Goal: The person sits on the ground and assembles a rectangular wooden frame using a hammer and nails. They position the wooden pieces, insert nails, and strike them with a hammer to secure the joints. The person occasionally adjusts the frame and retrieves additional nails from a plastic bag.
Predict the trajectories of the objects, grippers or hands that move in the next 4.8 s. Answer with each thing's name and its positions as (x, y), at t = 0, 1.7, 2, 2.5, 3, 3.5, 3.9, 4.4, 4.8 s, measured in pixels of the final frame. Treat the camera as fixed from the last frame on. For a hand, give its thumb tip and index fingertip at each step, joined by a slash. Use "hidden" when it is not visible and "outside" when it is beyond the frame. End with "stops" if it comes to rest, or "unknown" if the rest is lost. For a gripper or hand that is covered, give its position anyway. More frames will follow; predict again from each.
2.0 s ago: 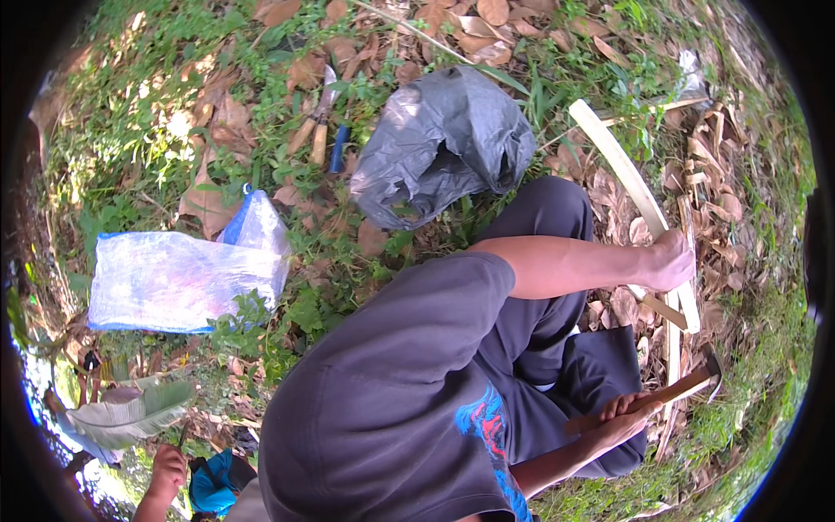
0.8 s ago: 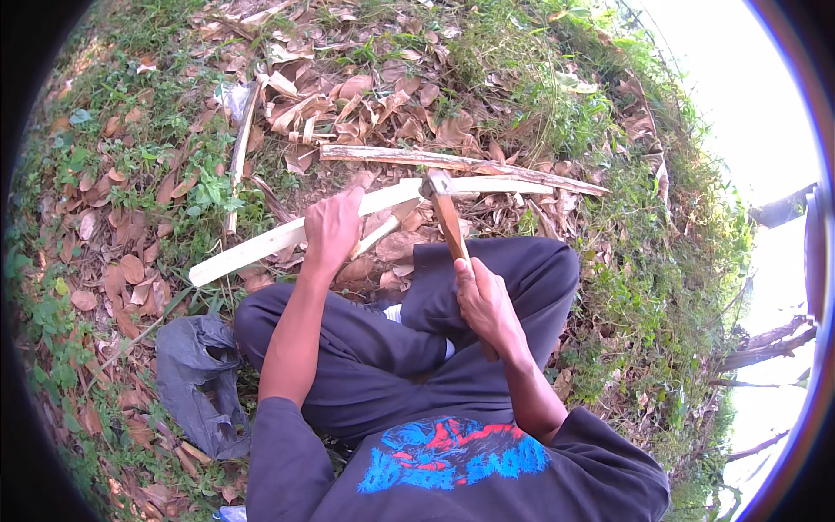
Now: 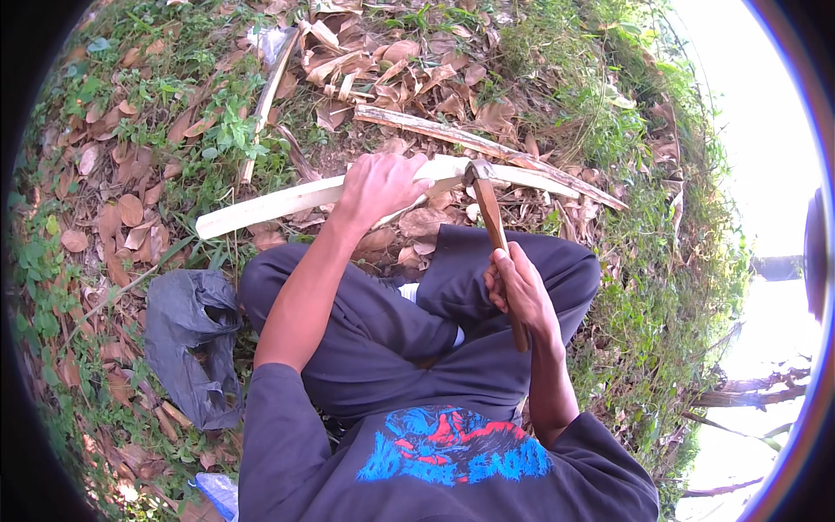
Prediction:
claw hammer with wooden handle: (493, 224) (519, 208) (520, 217) (479, 213) (507, 217) (526, 196) (492, 208) (537, 199) (489, 206)
right hand: (499, 251)/(498, 268) (504, 230)/(505, 243) (500, 236)/(504, 252) (477, 228)/(486, 240) (491, 238)/(496, 256) (497, 216)/(500, 230) (489, 222)/(499, 238) (503, 218)/(507, 231) (484, 224)/(495, 233)

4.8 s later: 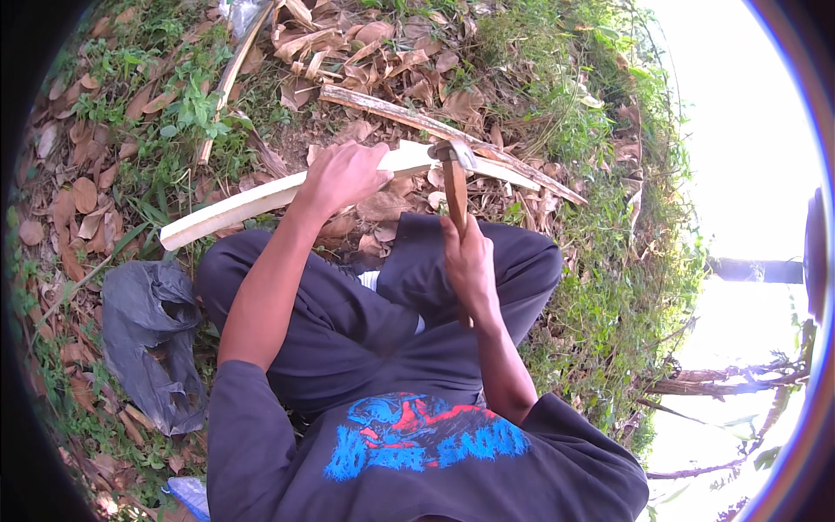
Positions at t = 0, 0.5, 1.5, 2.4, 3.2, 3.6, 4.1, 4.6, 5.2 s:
claw hammer with wooden handle: (457, 198) (485, 190) (472, 196) (476, 205) (458, 199) (455, 193) (488, 183) (499, 187) (477, 179)
right hand: (451, 216)/(460, 225) (472, 207)/(470, 221) (460, 215)/(463, 230) (459, 227)/(463, 245) (455, 214)/(463, 224) (449, 208)/(457, 221) (458, 204)/(464, 217) (473, 207)/(472, 219) (455, 204)/(454, 221)

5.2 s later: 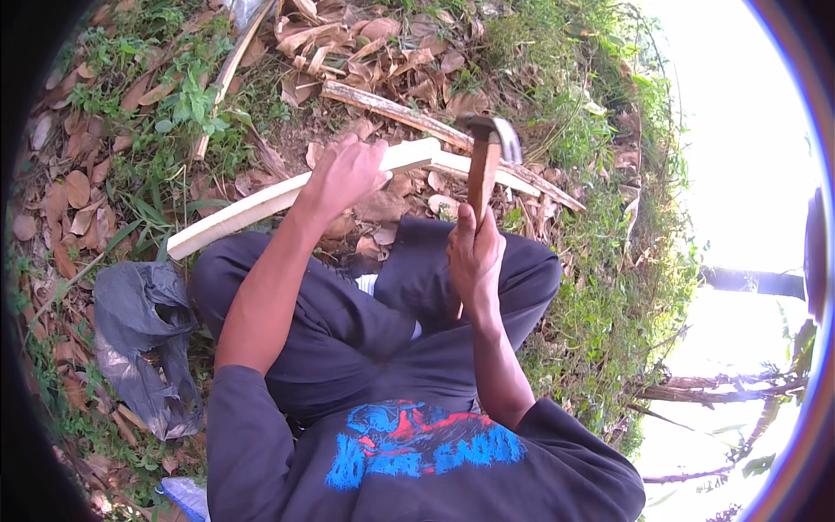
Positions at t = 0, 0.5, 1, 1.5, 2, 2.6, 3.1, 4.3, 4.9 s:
claw hammer with wooden handle: (480, 185) (459, 192) (489, 179) (479, 161) (442, 175) (477, 215) stops
pale wooden frame: (337, 176) (334, 172) (335, 171) (338, 165) (399, 89) (445, 173) (412, 183) (446, 183) (472, 182)
left hand: (385, 173)/(374, 153) (380, 170)/(375, 129) (378, 169)/(375, 135) (363, 156)/(359, 137) (316, 70)/(330, 32) (410, 168)/(395, 139) (350, 248)/(355, 239) (409, 224)/(400, 196) (447, 240)/(433, 203)
right hand: (459, 211)/(457, 227) (449, 211)/(454, 227) (458, 202)/(460, 220) (470, 176)/(467, 195) (454, 172)/(457, 178) (439, 206)/(413, 190) (422, 202)/(400, 199) (451, 211)/(431, 192) (471, 216)/(456, 188)

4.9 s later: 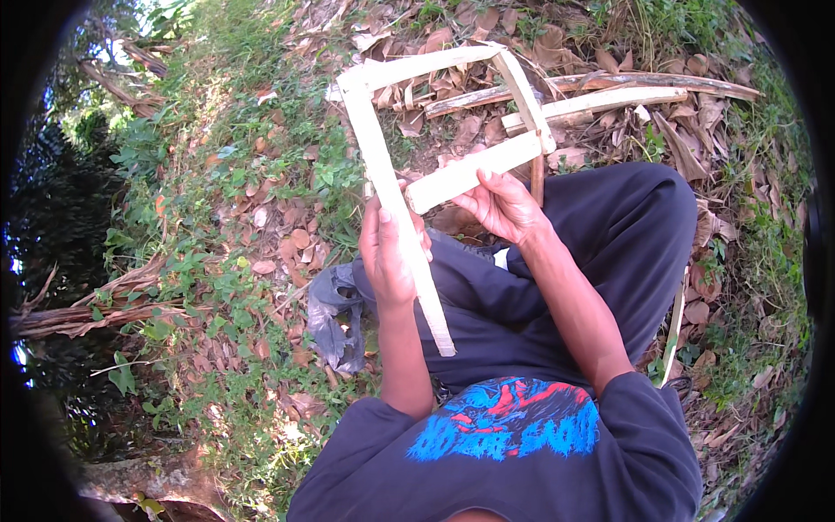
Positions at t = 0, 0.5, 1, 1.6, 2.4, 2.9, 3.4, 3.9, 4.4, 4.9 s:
pale wooden frame: (441, 146) (447, 155) (426, 156) (445, 166) (448, 167) (445, 168) stops
left hand: (380, 209)/(399, 183) (401, 204)/(413, 183) (402, 170)/(412, 167) (423, 181)/(431, 177) (428, 184)/(435, 180) (423, 182)/(431, 181) (423, 177)/(423, 180) stops
right hand: (485, 169)/(463, 152) (485, 173)/(457, 161) (452, 191)/(457, 193) (443, 202)/(439, 187) (445, 202)/(440, 189) (441, 202)/(439, 188) (459, 175)/(447, 163) (493, 164)/(487, 158) (470, 206)/(472, 190) (467, 199)/(468, 186)

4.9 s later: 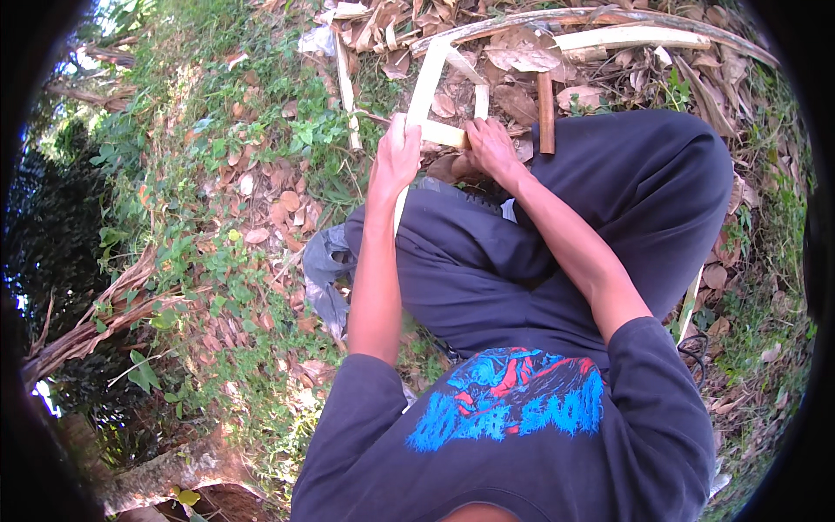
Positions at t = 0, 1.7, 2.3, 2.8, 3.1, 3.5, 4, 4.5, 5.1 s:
pale wooden frame: (437, 112) (431, 117) (429, 117) (431, 114) (431, 115) (434, 113) (436, 111) (432, 114) (434, 136)
left hand: (413, 123)/(416, 128) (418, 126)/(421, 130) (413, 128)/(417, 132) (412, 124)/(419, 128) (416, 124)/(421, 130) (418, 123)/(410, 113) (422, 120)/(414, 116) (424, 117)/(417, 114) (432, 158)/(422, 164)
right hand: (467, 141)/(468, 127) (430, 147)/(431, 134) (427, 146)/(422, 128) (429, 143)/(423, 124) (429, 140)/(424, 124) (430, 134)/(425, 129) (432, 130)/(431, 128) (438, 93)/(428, 68) (449, 110)/(430, 97)

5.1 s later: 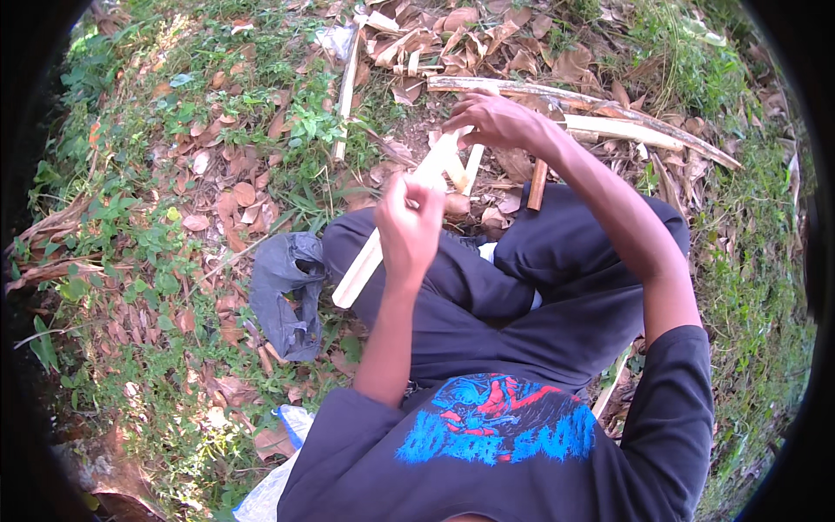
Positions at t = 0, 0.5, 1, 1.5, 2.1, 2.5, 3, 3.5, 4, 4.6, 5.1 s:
pale wooden frame: (433, 170) (423, 159) (424, 97) (426, 93) (420, 101) (417, 102) (416, 107) (421, 103) (412, 115) (412, 113) (408, 123)
left hand: (441, 188)/(428, 192) (468, 156)/(451, 141) (447, 101)/(443, 95) (461, 98)/(455, 112) (452, 106)/(450, 108) (448, 112)/(449, 102) (443, 122)/(438, 108) (410, 96)/(406, 81) (398, 112)/(382, 107) (433, 123)/(420, 119) (432, 124)/(421, 117)
right hand: (457, 150)/(440, 132) (469, 137)/(456, 116) (436, 105)/(425, 77) (441, 97)/(430, 73) (438, 100)/(422, 80) (433, 105)/(416, 87) (435, 109)/(413, 86) (430, 109)/(414, 89) (429, 121)/(411, 100) (428, 114)/(412, 94) (434, 126)/(415, 105)

